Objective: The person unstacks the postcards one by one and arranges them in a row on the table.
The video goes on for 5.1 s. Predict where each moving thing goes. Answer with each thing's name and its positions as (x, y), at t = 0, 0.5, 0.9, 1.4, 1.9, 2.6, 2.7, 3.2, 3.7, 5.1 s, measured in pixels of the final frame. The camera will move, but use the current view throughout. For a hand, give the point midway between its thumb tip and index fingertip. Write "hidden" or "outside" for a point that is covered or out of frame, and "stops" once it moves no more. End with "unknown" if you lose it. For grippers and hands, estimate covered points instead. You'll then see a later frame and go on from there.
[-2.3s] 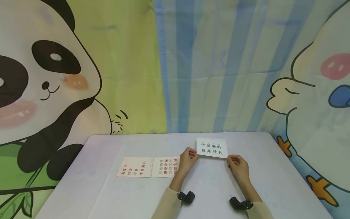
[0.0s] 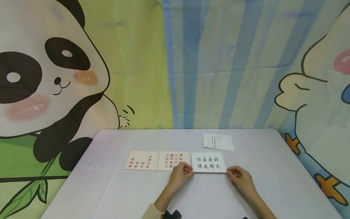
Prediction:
left hand: (191, 173) (190, 173) (189, 172) (195, 166) (202, 159) (205, 151) (205, 150) (205, 149) stops
right hand: (226, 172) (226, 174) (226, 173) (228, 170) (231, 166) (236, 156) (236, 155) (235, 153) (236, 153) (238, 151)

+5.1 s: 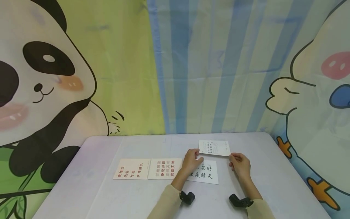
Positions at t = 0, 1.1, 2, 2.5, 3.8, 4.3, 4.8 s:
white postcard with small columns of text: (214, 148) (225, 154) (235, 165) (237, 169) stops
left hand: (200, 155) (210, 162) (219, 175) (220, 180) stops
right hand: (231, 156) (243, 164) (256, 176) (259, 180) stops

